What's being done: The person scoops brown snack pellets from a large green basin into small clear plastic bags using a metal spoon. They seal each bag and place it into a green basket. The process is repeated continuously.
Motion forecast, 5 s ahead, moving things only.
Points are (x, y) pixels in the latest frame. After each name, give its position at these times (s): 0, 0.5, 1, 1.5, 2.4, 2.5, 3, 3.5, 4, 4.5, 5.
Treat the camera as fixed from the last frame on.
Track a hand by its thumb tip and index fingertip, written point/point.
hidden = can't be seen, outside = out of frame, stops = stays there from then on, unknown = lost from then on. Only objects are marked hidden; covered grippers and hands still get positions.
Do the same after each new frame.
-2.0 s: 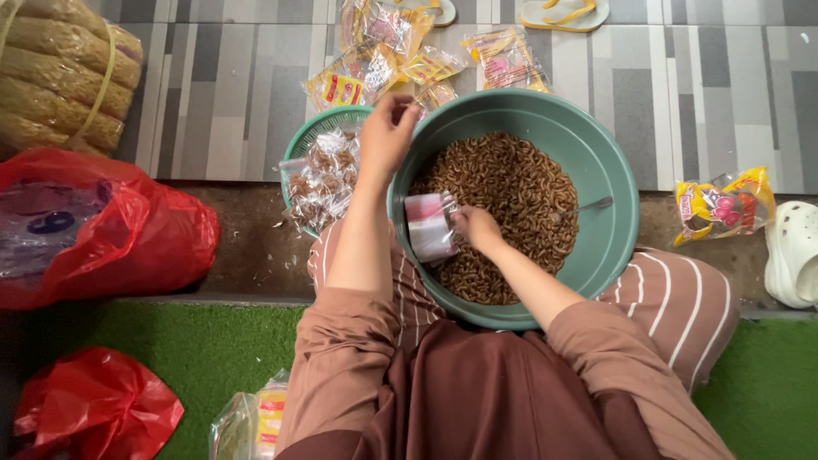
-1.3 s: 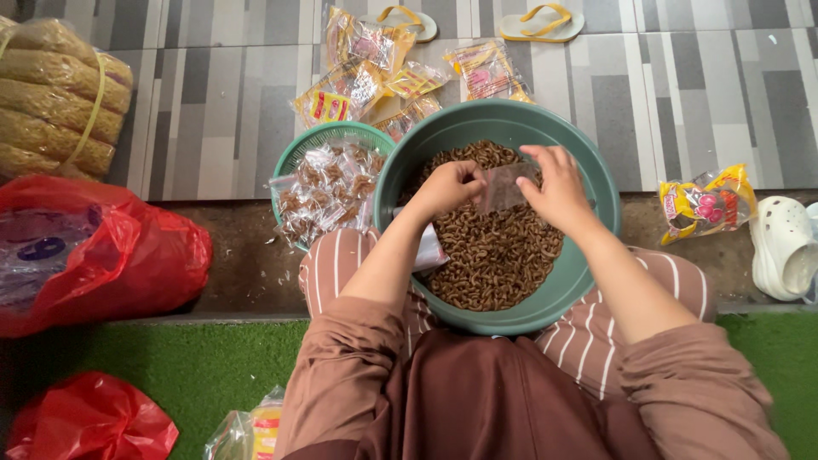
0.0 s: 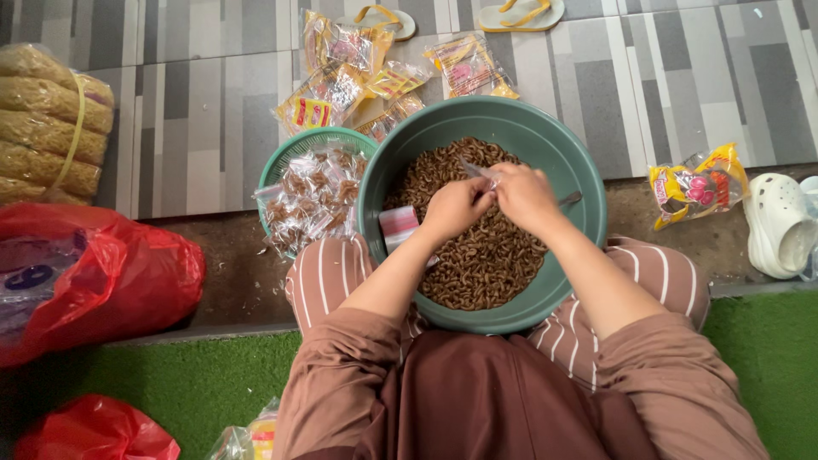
metal spoon: (565, 201) (549, 208) (536, 214) (526, 219) (519, 181) (520, 181) (526, 178) (523, 175) (511, 187) (521, 183) (527, 178)
small clear zip bag: (478, 175) (465, 172) (457, 168) (459, 168) (461, 180) (461, 180) (458, 185) (460, 185) (480, 195) (478, 190) (431, 157)
left hand: (492, 200)/(490, 192) (478, 186)/(462, 172) (473, 178)/(451, 171) (474, 180)/(456, 167) (468, 195)/(454, 170) (467, 197)/(454, 173) (465, 200)/(451, 180) (464, 202)/(452, 181) (482, 214)/(471, 194) (484, 209)/(471, 192) (409, 142)/(435, 102)
right hand: (497, 187)/(483, 177) (507, 168)/(506, 164) (547, 213)/(549, 203) (545, 224)/(523, 217) (552, 182)/(537, 179) (553, 182)/(538, 179) (564, 179)/(548, 172) (564, 178)/(546, 171) (544, 186)/(527, 183) (556, 182)/(539, 179) (560, 183)/(542, 177)

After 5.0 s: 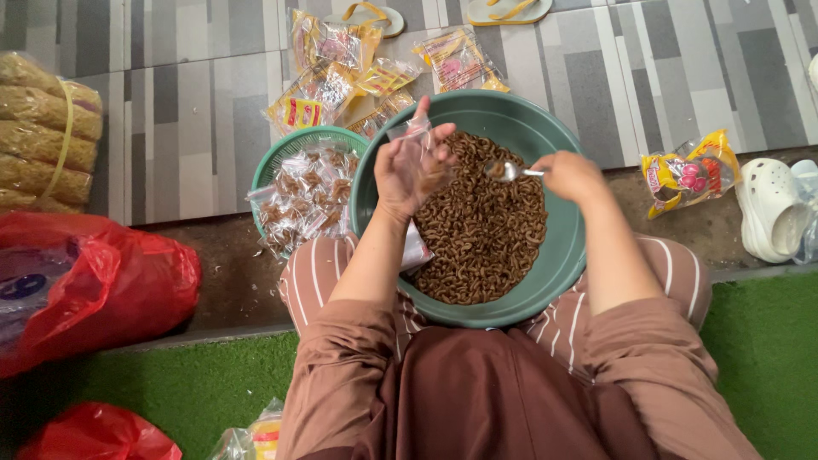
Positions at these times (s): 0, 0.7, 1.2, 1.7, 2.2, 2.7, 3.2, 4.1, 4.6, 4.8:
metal spoon: (519, 172) (510, 168) (512, 167) (490, 187) (494, 192) (510, 185) (534, 214) (538, 219) stops
small clear zip bag: (422, 153) (463, 178) (468, 180) (475, 190) (474, 193) (472, 183) (446, 164) (473, 191) (490, 175) (488, 174)
left hand: (399, 139)/(425, 99) (468, 198)/(458, 159) (468, 195)/(467, 156) (472, 203)/(482, 163) (477, 213)/(492, 162) (471, 201)/(483, 152) (437, 161)/(442, 118) (469, 172)/(494, 178) (479, 179)/(498, 184) (470, 170)/(487, 164)
right hand: (552, 176)/(534, 172) (544, 170)/(528, 163) (550, 170)/(533, 163) (511, 190)/(502, 188) (519, 194)/(504, 188) (546, 185)/(529, 179) (546, 200)/(550, 203) (493, 165)/(496, 165) (506, 157)/(509, 152) (504, 161)/(506, 155)

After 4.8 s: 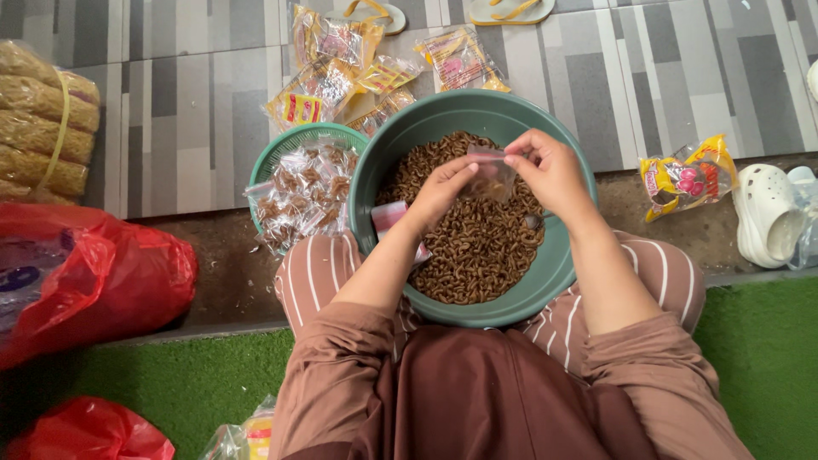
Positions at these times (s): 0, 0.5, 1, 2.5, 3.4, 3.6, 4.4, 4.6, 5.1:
metal spoon: (539, 218) (539, 218) (539, 218) (489, 216) (508, 161) (506, 171) (526, 196) (529, 219) (520, 223)
small clear zip bag: (489, 174) (483, 178) (478, 171) (444, 155) (451, 165) (457, 174) (465, 159) (465, 156) (478, 164)
left hand: (472, 169)/(488, 163) (467, 162)/(468, 166) (466, 163)/(460, 155) (429, 143)/(428, 141) (440, 155)/(441, 147) (449, 165)/(453, 152) (445, 151)/(449, 145) (442, 147)/(444, 146) (461, 155)/(462, 156)
right hand: (506, 160)/(508, 155) (499, 166)/(502, 153) (498, 165)/(493, 154) (507, 220)/(499, 217) (539, 172)/(527, 159) (539, 179)/(525, 168) (550, 188)/(551, 193) (542, 207)/(545, 208) (499, 151)/(496, 134)

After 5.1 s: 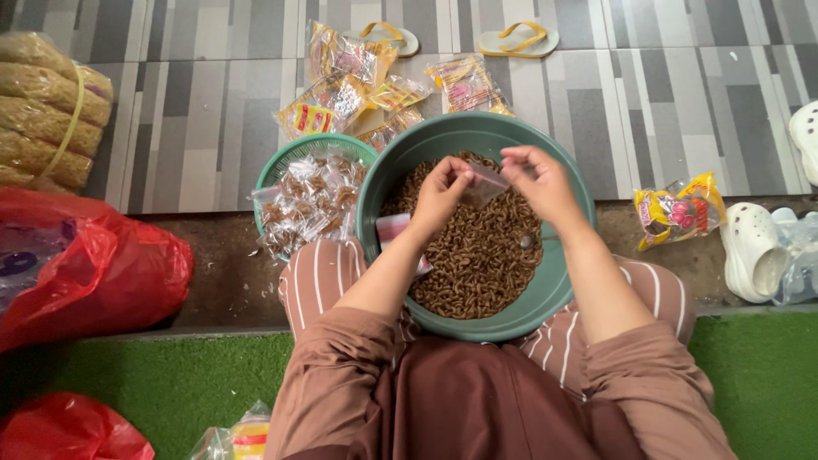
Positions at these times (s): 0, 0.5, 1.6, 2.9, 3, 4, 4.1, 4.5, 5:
small clear zip bag: (484, 183) (480, 193) (312, 176) hidden hidden hidden hidden hidden hidden
small clear zip bag: hidden hidden hidden (432, 226) (450, 223) (467, 220) stops
left hand: (469, 173)/(469, 175) (479, 187)/(478, 186) (365, 173)/(347, 155) (419, 218)/(418, 216) (436, 222)/(427, 222) (460, 233)/(454, 236) (458, 230)/(455, 236) (455, 232)/(449, 233) (467, 250)/(462, 235)
right hand: (505, 171)/(503, 156) (491, 188)/(489, 163) (516, 217)/(519, 179) (505, 236)/(500, 213) (496, 235)/(492, 216) (462, 241)/(462, 238) (460, 240)/(462, 240) (472, 218)/(476, 220) (467, 237)/(462, 230)

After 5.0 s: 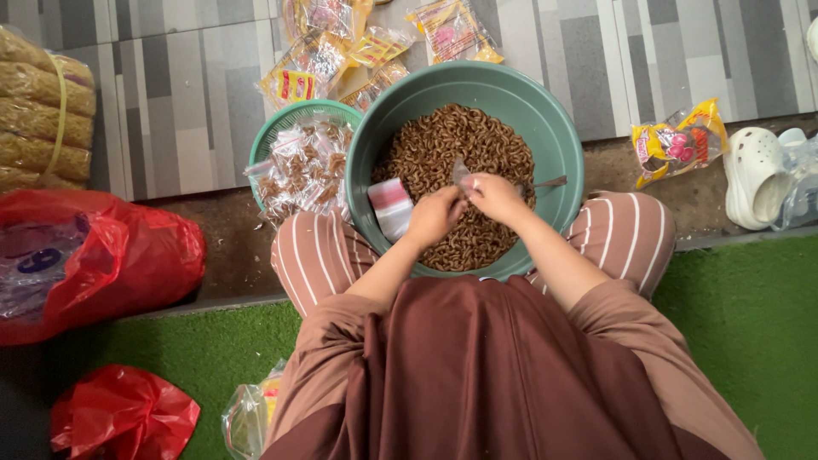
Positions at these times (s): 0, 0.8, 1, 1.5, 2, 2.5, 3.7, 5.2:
metal spoon: (541, 187) (525, 188) (519, 184) (479, 194) (471, 169) (491, 170) (475, 175) (487, 193)
small clear zip bag: (461, 178) (426, 166) (419, 166) (428, 169) (437, 172) (452, 181) (468, 193) (420, 180)
left hand: (468, 209)/(461, 193) (444, 173)/(429, 152) (440, 170)/(424, 152) (445, 176)/(424, 147) (452, 184)/(434, 151) (468, 194)/(450, 163) (481, 205)/(472, 171) (393, 150)/(422, 116)
right hand: (468, 194)/(461, 185) (533, 186)/(540, 187) (542, 177)/(541, 182) (501, 196)/(492, 197) (510, 174)/(504, 171) (537, 174)/(533, 169) (521, 170)/(513, 173) (517, 197)/(504, 193)

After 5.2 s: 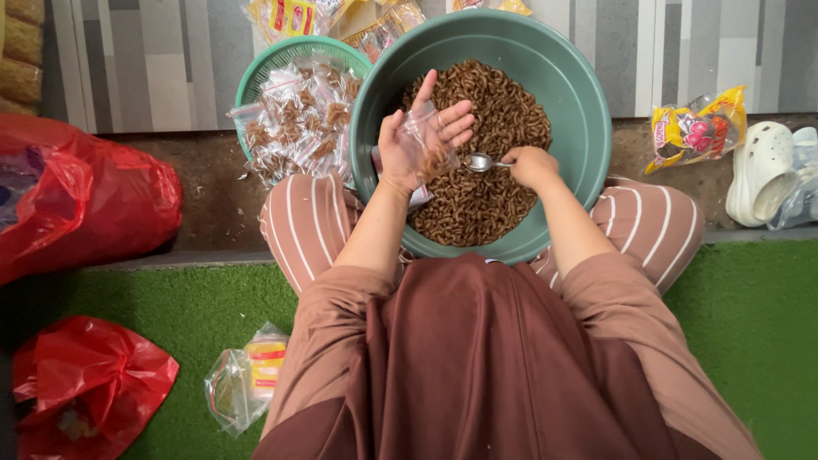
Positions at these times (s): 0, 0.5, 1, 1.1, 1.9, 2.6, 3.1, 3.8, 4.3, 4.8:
metal spoon: (491, 164) (523, 125) (491, 118) (515, 107) (527, 164) (564, 169) stops
small clear zip bag: (426, 144) (434, 139) (452, 136) (448, 135) (455, 138) (490, 138) (480, 144) (475, 151) (469, 140) (300, 98)
left hand: (399, 109)/(432, 71) (429, 114)/(442, 75) (472, 150)/(454, 97) (472, 149)/(453, 97) (478, 155)/(459, 100) (477, 158)/(481, 125) (466, 138)/(465, 137) (474, 149)/(474, 148) (454, 129)/(454, 129) (328, 79)/(312, 63)
right hand: (517, 168)/(504, 163) (555, 133)/(544, 124) (530, 128)/(517, 122) (556, 120)/(542, 115) (522, 140)/(523, 112) (507, 128)/(504, 122) (496, 144)/(497, 117) (480, 151)/(479, 129) (492, 141)/(499, 121) (472, 154)/(471, 144)

